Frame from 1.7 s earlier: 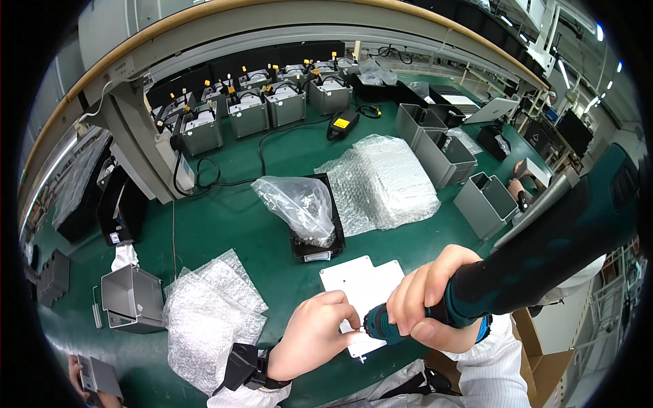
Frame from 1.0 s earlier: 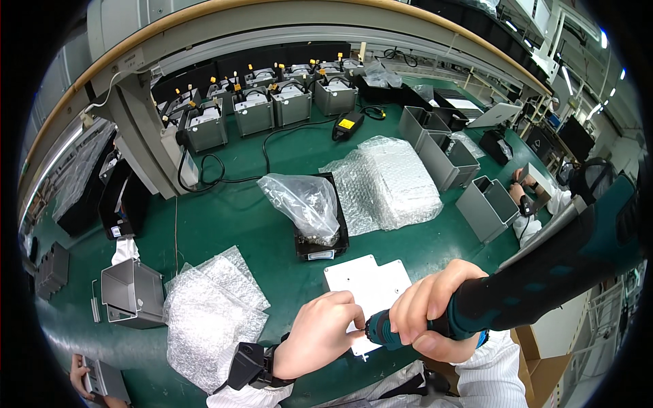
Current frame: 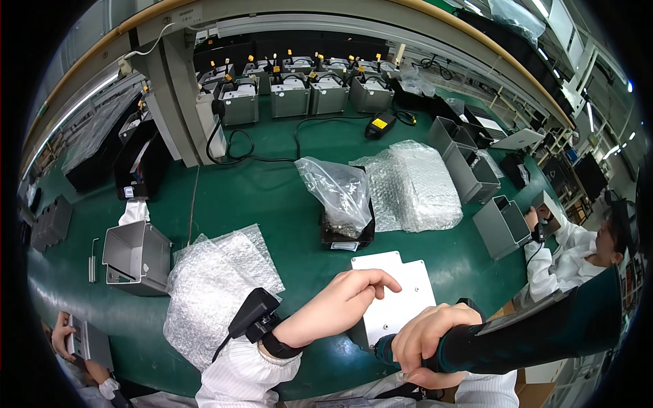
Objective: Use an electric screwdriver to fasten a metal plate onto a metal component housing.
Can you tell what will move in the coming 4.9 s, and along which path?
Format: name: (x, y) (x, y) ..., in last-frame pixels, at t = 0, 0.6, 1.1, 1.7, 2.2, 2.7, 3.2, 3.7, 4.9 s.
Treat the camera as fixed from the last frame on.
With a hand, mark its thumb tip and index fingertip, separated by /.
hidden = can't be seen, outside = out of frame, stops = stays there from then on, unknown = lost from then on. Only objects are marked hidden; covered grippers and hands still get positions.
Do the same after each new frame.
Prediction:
teal and black electric screwdriver: (490, 347) (507, 325) (536, 307) (557, 240) (534, 227) (506, 208) (491, 214) (533, 216) (558, 224)
left hand: (380, 296)/(395, 295) (385, 281)/(399, 281) (391, 290)/(399, 287) (410, 279)/(411, 270) (408, 275)/(408, 265) (412, 272)/(416, 265) (386, 241)/(398, 237) (384, 234)/(391, 240) (414, 272)/(413, 265)
right hand: (407, 376)/(427, 350) (430, 364)/(457, 329) (487, 350)/(506, 308) (504, 252)/(524, 232) (476, 242)/(496, 223) (455, 228)/(469, 218) (442, 237)/(459, 223) (464, 228)/(488, 208) (519, 226)/(532, 215)

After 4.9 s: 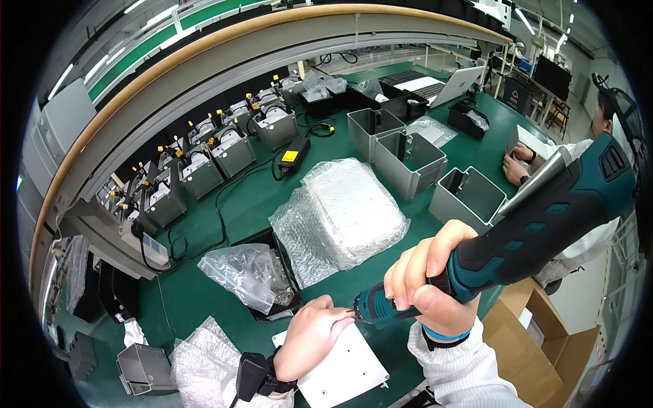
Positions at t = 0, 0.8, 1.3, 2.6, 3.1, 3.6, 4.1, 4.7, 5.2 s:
teal and black electric screwdriver: (495, 257) (466, 268) (376, 259) (307, 261) (319, 272) (347, 269) (382, 272) (383, 269) (440, 251)
left hand: (350, 324)/(349, 314) (341, 324)/(334, 313) (333, 322)/(335, 316) (309, 325)/(320, 321) (341, 347)/(334, 322) (347, 345)/(338, 325) (353, 346)/(336, 330) stops
right hand: (405, 294)/(435, 261) (357, 312)/(384, 285) (322, 315)/(318, 287) (294, 318)/(305, 291) (298, 321)/(311, 297) (313, 323)/(316, 298) (317, 331)/(315, 310) (318, 332)/(317, 313) (343, 318)/(361, 294)

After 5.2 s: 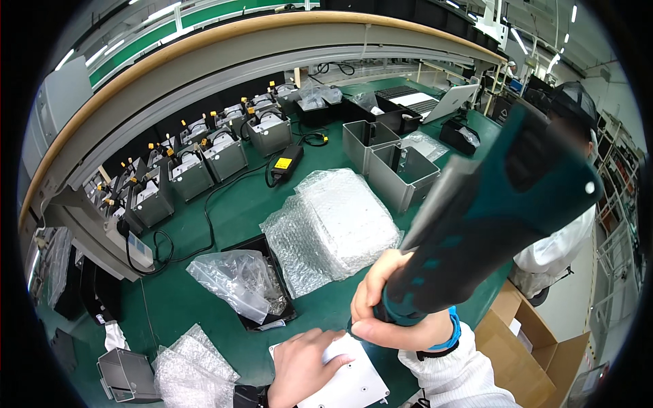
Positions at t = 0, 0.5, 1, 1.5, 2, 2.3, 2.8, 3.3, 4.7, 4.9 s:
teal and black electric screwdriver: (454, 257) (529, 252) (528, 240) (496, 246) (502, 248) (505, 249) (515, 245) (515, 246) (365, 302) (369, 293)
left hand: (355, 358)/(338, 337) (357, 341)/(354, 334) (289, 342)/(284, 342) (274, 336)/(282, 341) (286, 345)/(293, 345) (281, 358)/(273, 341) (287, 376)/(283, 359) (304, 394)/(294, 381) outside/(287, 407) outside
right hand: (356, 327)/(378, 301) (477, 276)/(494, 235) (494, 252)/(501, 228) (510, 235)/(508, 211) unknown

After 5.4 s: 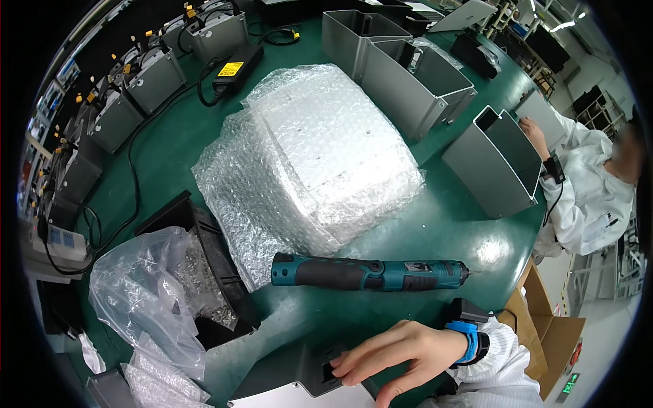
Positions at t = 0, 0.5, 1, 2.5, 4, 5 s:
teal and black electric screwdriver: (371, 274) (371, 274) (371, 274) (494, 246) (533, 308) hidden
left hand: outside outside outside outside outside/(307, 403) (349, 388)/(333, 381)
right hand: outside/(350, 382) outside/(350, 386) outside/(352, 388) (447, 284)/(478, 248) (444, 344)/(475, 320) unknown

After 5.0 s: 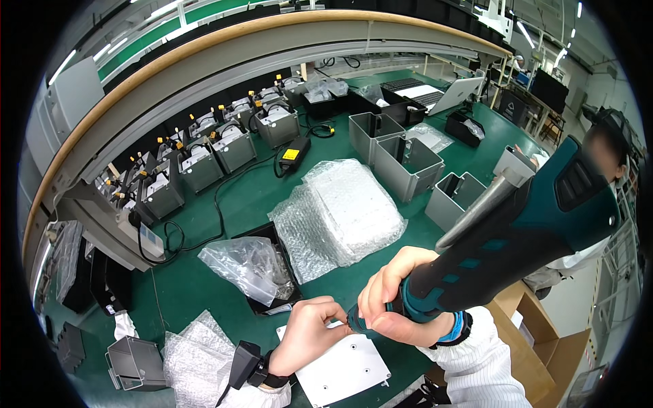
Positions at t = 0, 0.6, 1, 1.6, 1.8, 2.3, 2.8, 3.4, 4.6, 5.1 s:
teal and black electric screwdriver: (474, 267) (472, 268) (460, 263) (412, 245) (396, 251) (380, 264) (441, 219) (416, 216) (428, 231) (429, 231)
left hand: (353, 328)/(344, 321) (349, 328)/(342, 321) (349, 324)/(345, 319) (345, 317)/(346, 313) (341, 318)/(346, 311) (338, 320)/(347, 312) (313, 301)/(327, 291) (295, 284)/(303, 279) (305, 292)/(316, 292) (316, 302)/(316, 301)
right hand: (367, 324)/(387, 295) (369, 325)/(387, 297) (357, 320)/(371, 296) (333, 307)/(350, 288) (329, 314)/(333, 288) (323, 319)/(321, 283) (340, 295)/(359, 265) (315, 280)/(332, 256) (321, 285)/(345, 258) (317, 286)/(340, 262)

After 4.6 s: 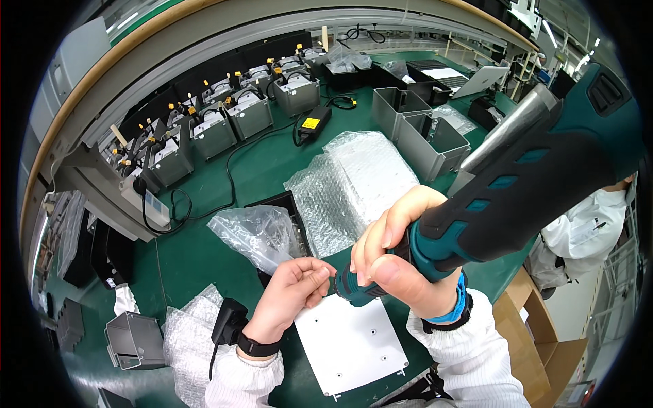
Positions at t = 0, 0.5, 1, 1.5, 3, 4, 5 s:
teal and black electric screwdriver: (490, 209) (488, 210) (471, 212) (419, 202) (368, 207) (384, 206) (374, 237)
left hand: (325, 270)/(336, 270) (335, 281)/(335, 280) (343, 292)/(327, 283) (336, 289)/(331, 282) (364, 328)/(370, 315) (365, 328)/(370, 316) (373, 323)/(375, 312)
right hand: (362, 265)/(392, 233) (355, 266)/(383, 238) (343, 273)/(365, 247) (316, 277)/(335, 257) (301, 286)/(315, 266) (307, 283)/(326, 262) (322, 309)/(332, 275)

